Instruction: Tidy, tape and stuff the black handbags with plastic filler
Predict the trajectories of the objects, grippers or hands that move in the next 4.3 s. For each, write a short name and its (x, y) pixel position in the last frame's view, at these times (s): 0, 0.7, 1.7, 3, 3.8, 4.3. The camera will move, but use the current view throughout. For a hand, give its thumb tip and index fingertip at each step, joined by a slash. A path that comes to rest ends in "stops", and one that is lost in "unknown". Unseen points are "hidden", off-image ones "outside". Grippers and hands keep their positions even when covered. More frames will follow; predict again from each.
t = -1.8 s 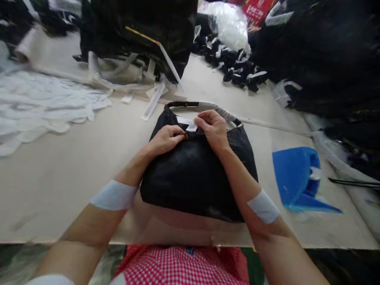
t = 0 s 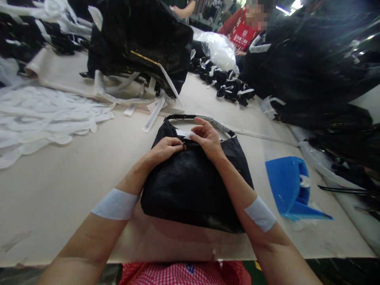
small white protective wrap: (188, 135) (185, 140) (184, 139) (180, 142) (182, 145) (183, 145)
right hand: (189, 135)/(193, 121) (185, 145)/(185, 144) (190, 140)/(184, 144) (180, 149)/(182, 151) stops

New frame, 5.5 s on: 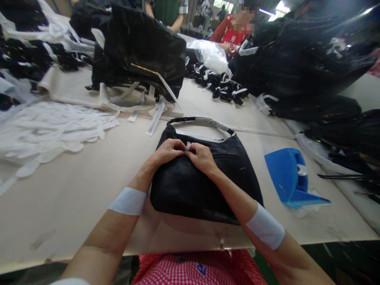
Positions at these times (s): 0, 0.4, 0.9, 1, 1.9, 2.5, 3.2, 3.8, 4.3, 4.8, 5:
right hand: (186, 152)/(186, 154) (186, 152)/(189, 153) (185, 152)/(184, 151) (185, 151)/(184, 151) (185, 150)/(184, 149) (185, 149)/(187, 150) (184, 150)/(186, 146) (186, 149)/(185, 145) (186, 149)/(187, 150) (183, 151)/(185, 151) (184, 150)/(182, 147)

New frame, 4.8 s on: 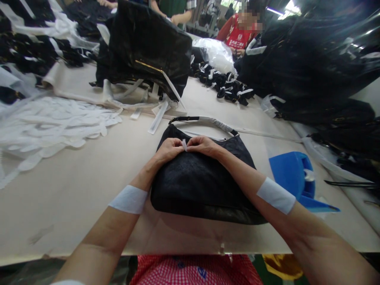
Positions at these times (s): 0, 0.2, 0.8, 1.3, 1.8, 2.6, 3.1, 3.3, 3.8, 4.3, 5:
small white protective wrap: (184, 145) (185, 145) (184, 144) (185, 145) (185, 145) (188, 145) (188, 147) (189, 145) (190, 146) stops

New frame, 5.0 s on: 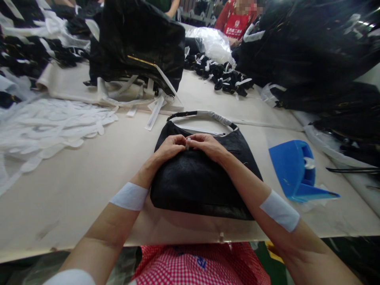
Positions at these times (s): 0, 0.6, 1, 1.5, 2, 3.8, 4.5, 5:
right hand: (186, 144)/(185, 143) (188, 149)/(186, 143) (187, 149)/(184, 139) (188, 147)/(186, 150) (186, 147)/(187, 147) (334, 161)/(325, 165) (184, 149)/(188, 150) (188, 150)/(188, 151)

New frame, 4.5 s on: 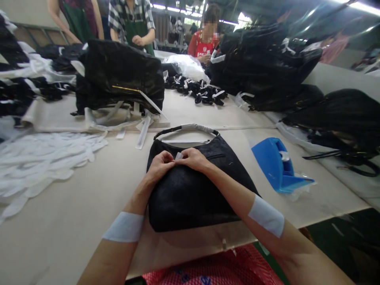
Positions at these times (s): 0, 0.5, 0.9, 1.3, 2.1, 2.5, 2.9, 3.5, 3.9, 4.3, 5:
right hand: (175, 162)/(180, 163) (180, 163)/(180, 164) (177, 161)/(177, 159) (178, 157)/(177, 158) (176, 156)/(176, 158) (175, 156)/(174, 158) (178, 158)/(175, 155) (177, 157)/(175, 158) (173, 156)/(175, 158) (177, 160)/(177, 162) (178, 162)/(177, 161)

